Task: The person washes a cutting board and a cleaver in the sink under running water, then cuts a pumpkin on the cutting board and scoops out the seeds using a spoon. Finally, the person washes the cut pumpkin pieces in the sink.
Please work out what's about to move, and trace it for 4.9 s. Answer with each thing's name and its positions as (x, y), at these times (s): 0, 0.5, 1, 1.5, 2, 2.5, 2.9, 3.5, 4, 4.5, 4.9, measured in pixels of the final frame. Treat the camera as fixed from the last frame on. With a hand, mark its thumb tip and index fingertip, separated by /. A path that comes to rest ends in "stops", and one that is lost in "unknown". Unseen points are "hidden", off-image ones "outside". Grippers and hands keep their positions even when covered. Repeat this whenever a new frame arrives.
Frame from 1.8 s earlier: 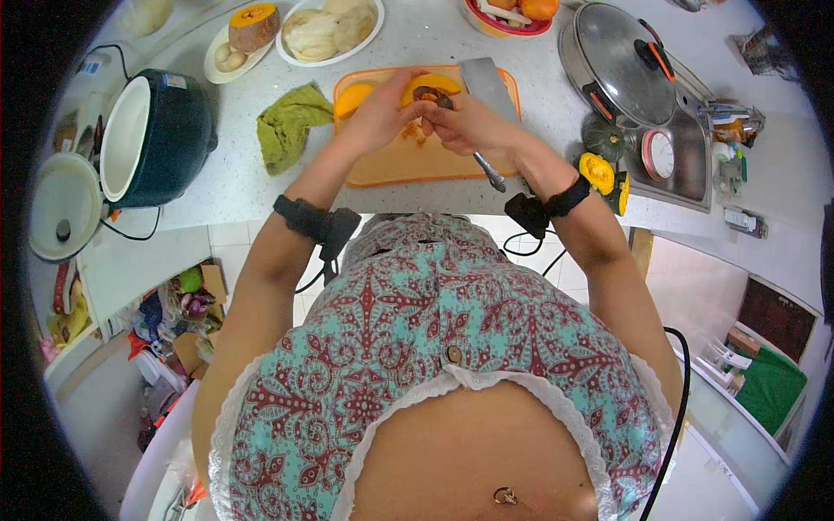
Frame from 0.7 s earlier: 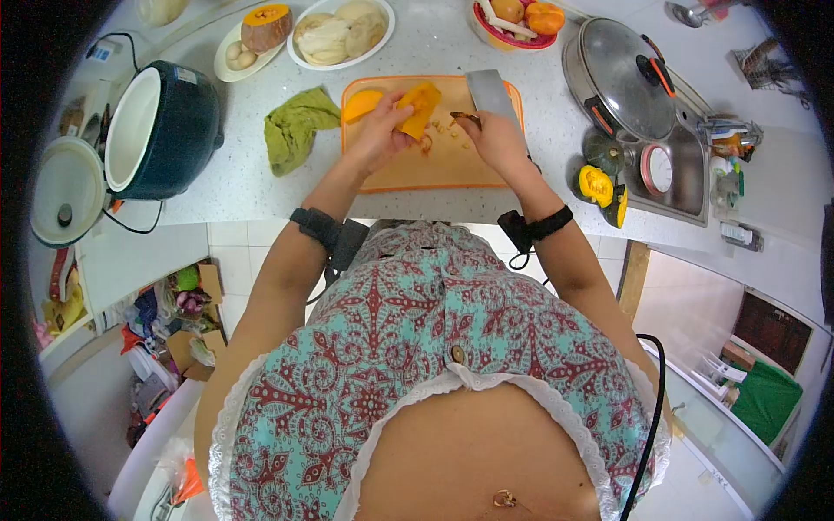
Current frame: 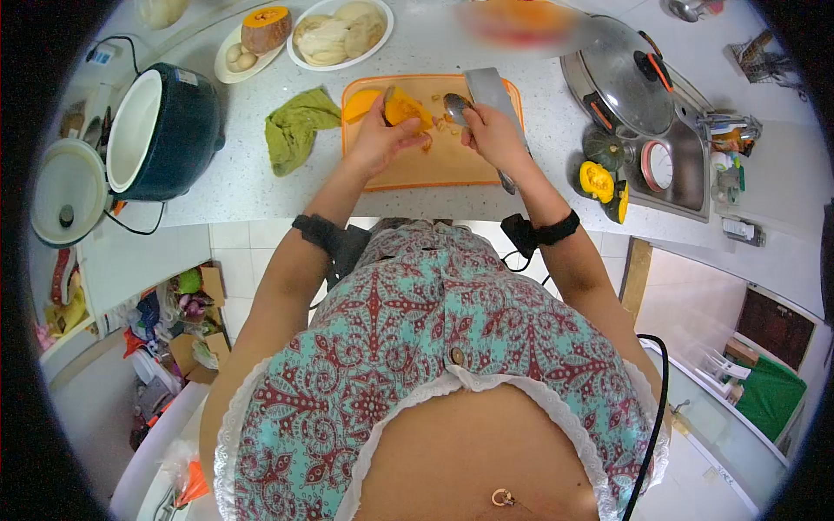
metal spoon: (474, 130) (461, 115) (457, 120) (461, 134) (448, 144) (461, 113) (461, 120) (452, 121) (460, 116) (458, 124) (456, 116)
orange pumpkin wedge: (407, 109) (421, 103) (422, 98) (422, 109) (424, 106) (418, 71) (426, 72) (430, 73) (426, 67) (436, 79) (429, 65)
left hand: (415, 118)/(406, 101) (408, 88)/(414, 83) (407, 93)/(417, 85) (402, 95)/(417, 91) (403, 90)/(429, 91) (396, 59)/(429, 54) (407, 66)/(413, 63) (402, 60)/(442, 62) (402, 55)/(433, 52) (407, 61)/(449, 67) (395, 50)/(439, 48)
right hand: (462, 113)/(467, 125) (456, 101)/(462, 110) (449, 100)/(454, 112) (443, 109)/(450, 127) (429, 121)/(439, 134) (445, 81)/(442, 97) (438, 90)/(440, 110) (421, 97)/(432, 105) (436, 81)/(433, 107) (424, 98)/(432, 104) (431, 74)/(432, 104)

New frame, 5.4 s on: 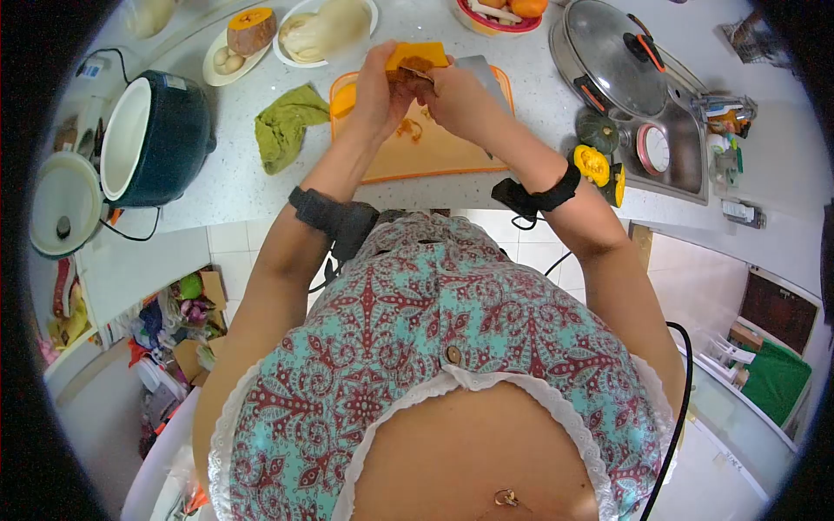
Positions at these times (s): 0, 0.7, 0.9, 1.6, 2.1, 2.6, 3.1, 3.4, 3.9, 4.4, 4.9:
metal spoon: (446, 102) (472, 133) (468, 143) (478, 143) (486, 122) (516, 129) (478, 114) (468, 104) (456, 95) stops
cleaver with black handle: (485, 89) (485, 89) (485, 89) (485, 89) (485, 89) (485, 89) (485, 89) (485, 89) (483, 94) (397, 87) (337, 131)
orange pumpkin wedge: (416, 59) (377, 108) (366, 131) hidden hidden (362, 121) (362, 121) (362, 121) (360, 128) (382, 137) (382, 137)
clump of pumpkin pulp and seeds: (409, 129) (409, 129) (409, 129) (409, 129) (409, 129) (430, 121) (441, 112) (433, 113) stops
left hand: (395, 42)/(430, 46) (386, 119)/(377, 101) (376, 155)/(368, 114) (410, 111)/(410, 105) (378, 121)/(376, 115) (415, 109)/(413, 107) (424, 106)/(418, 101) (354, 125)/(346, 125) (366, 146)/(350, 121) (361, 127)/(352, 121) (389, 91)/(385, 72)
right hand: (421, 95)/(424, 99) (440, 116)/(447, 134) (439, 111)/(447, 134) (462, 125)/(463, 124) (477, 107)/(472, 97) (512, 120)/(511, 102) (466, 102)/(466, 87) (466, 100)/(471, 81) (504, 131)/(520, 112) (465, 135)/(475, 132) (425, 160)/(433, 159)

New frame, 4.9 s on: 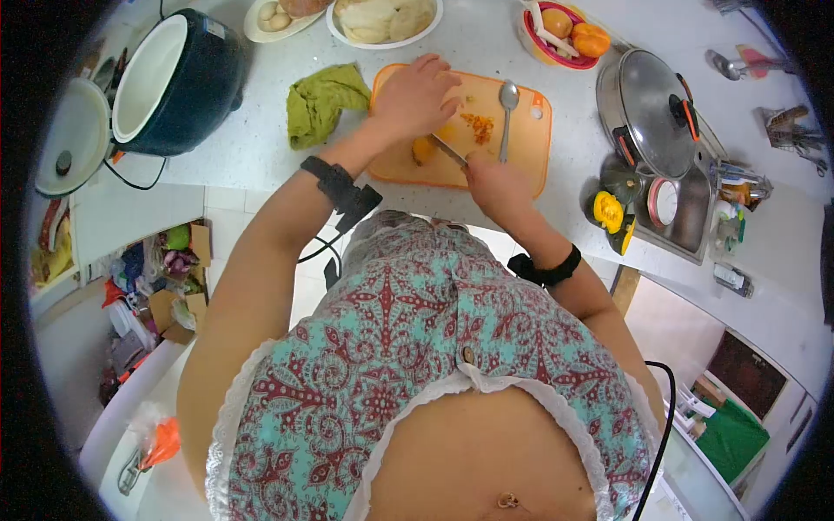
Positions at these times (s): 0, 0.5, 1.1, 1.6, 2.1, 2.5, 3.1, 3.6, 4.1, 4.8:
cleaver with black handle: (443, 146) (451, 136) (430, 131) (424, 148) (429, 144) (427, 146) (412, 143) (431, 142) (440, 175) (538, 139)
orange pumpkin wedge: (429, 146) (429, 146) (431, 135) (427, 137) (433, 132) (426, 141) (418, 144) (426, 147) (433, 142) (447, 126)
left hand: (454, 99)/(453, 79) (451, 86)/(456, 66) (401, 158)/(406, 149) (418, 110)/(425, 93) (406, 159)/(413, 148) (404, 161)/(408, 153) (402, 159)/(406, 153) (411, 165)/(417, 153) (430, 158)/(438, 148) (445, 139)/(452, 115)
right hand: (470, 175)/(477, 175) (474, 168)/(480, 172) (465, 169)/(474, 174) (459, 172)/(468, 175) (454, 169)/(465, 173) (460, 170)/(477, 176) (450, 170)/(457, 174) (463, 164)/(469, 167) (473, 178)/(473, 173) (520, 173)/(521, 176)

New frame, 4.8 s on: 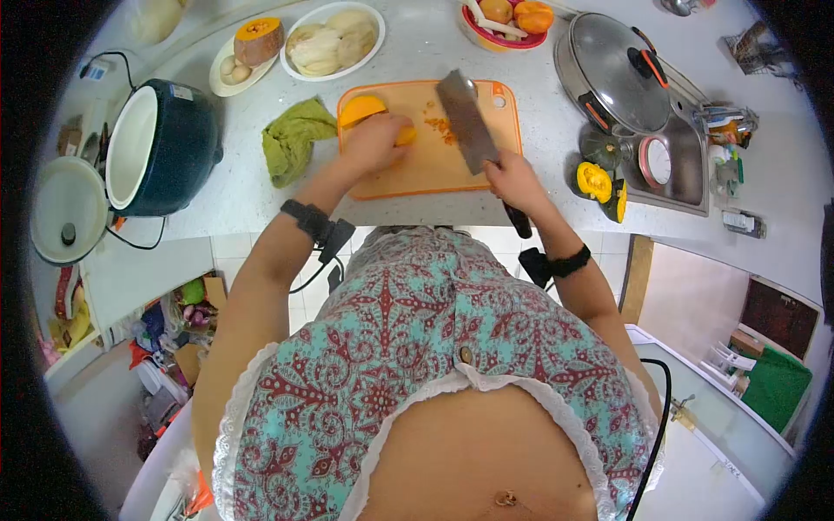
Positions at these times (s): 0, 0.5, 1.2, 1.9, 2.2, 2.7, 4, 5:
cleaver with black handle: (469, 125) (473, 120) (427, 130) (420, 111) (420, 124) (410, 112) (405, 114) (424, 181)
orange pumpkin wedge: (403, 137) (396, 137) (415, 140) (420, 142) (417, 146) (413, 142) (414, 150) (430, 138)
left hand: (404, 149)/(406, 125) (395, 147)/(387, 135) (413, 145)/(404, 138) (412, 146)/(400, 144) (413, 146)/(400, 145) (407, 141)/(403, 143) (408, 140)/(401, 142) (412, 139)/(420, 130)
right hand: (484, 165)/(489, 168) (482, 154)/(489, 154) (456, 166)/(466, 170) (441, 150)/(455, 155) (440, 162)/(455, 171) (425, 144)/(441, 152) (423, 146)/(438, 156) (478, 188)/(485, 175)

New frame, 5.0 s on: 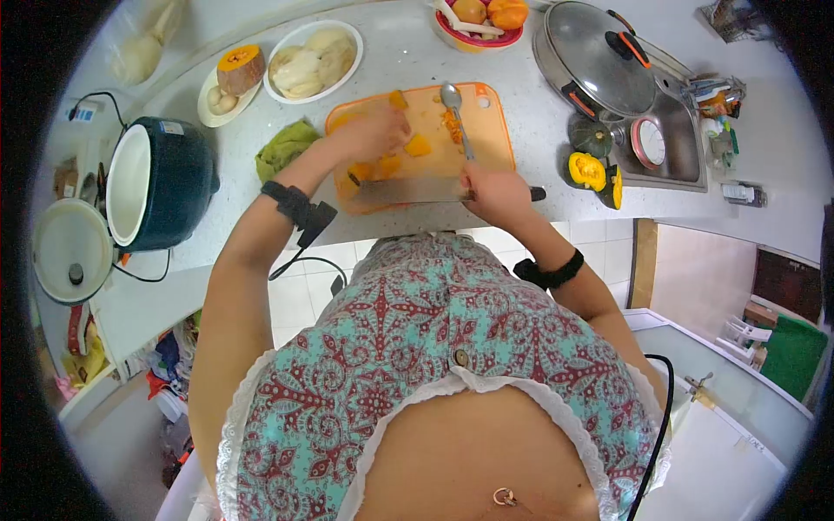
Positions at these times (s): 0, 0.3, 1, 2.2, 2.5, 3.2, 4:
cleaver with black handle: (414, 190) (478, 157) (445, 130) (400, 130) (394, 119) (403, 120) (386, 116)
orange pumpkin wedge: (343, 120) (343, 120) (350, 124) (398, 132) (398, 125) (398, 132) (400, 140)
left hand: (398, 151)/(405, 141) (423, 132)/(419, 117) (345, 140)/(338, 115) (377, 93)/(377, 80) (379, 110)/(360, 93) (391, 153)/(381, 137) (388, 158)/(383, 146)
right hand: (468, 191)/(473, 178) (508, 191)/(518, 188) (463, 162)/(471, 164) (430, 149)/(436, 155) (425, 145)/(434, 150) (423, 150)/(437, 153) (412, 146)/(428, 152)

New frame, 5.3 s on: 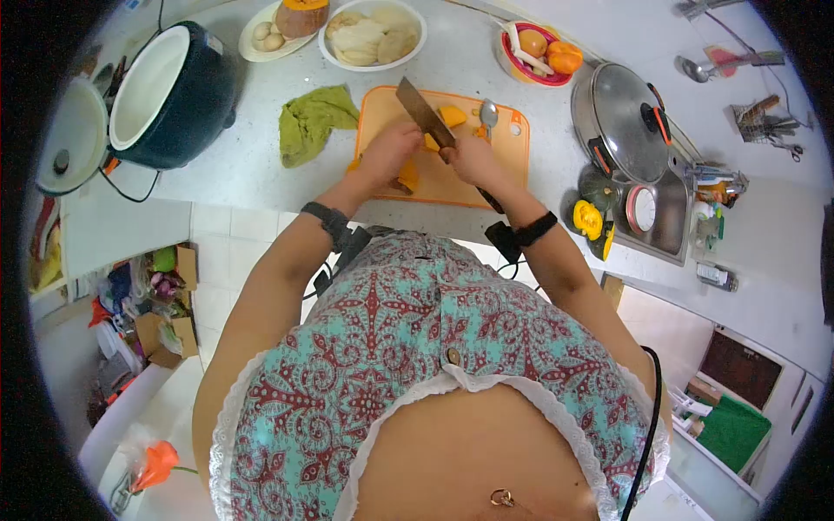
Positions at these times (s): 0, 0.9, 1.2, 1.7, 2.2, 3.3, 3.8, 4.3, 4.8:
cleaver with black handle: (427, 116) (423, 119) (444, 164) (418, 168) (416, 183) (472, 123) (450, 104) (462, 116) (444, 113)
left hand: (416, 147)/(415, 144) (415, 143)/(412, 141) (446, 145)/(443, 128) (425, 147)/(430, 136) (445, 146)/(446, 140) (449, 130)/(438, 126) (443, 122)/(436, 121) (440, 128)/(431, 125) (438, 128)/(433, 126)
right hand: (445, 146)/(457, 153) (442, 151)/(451, 152) (453, 168)/(464, 162) (462, 183)/(472, 173) (466, 195)/(473, 185) (484, 162)/(492, 160) (460, 144)/(466, 152) (475, 156)/(485, 156) (454, 151)/(462, 156)

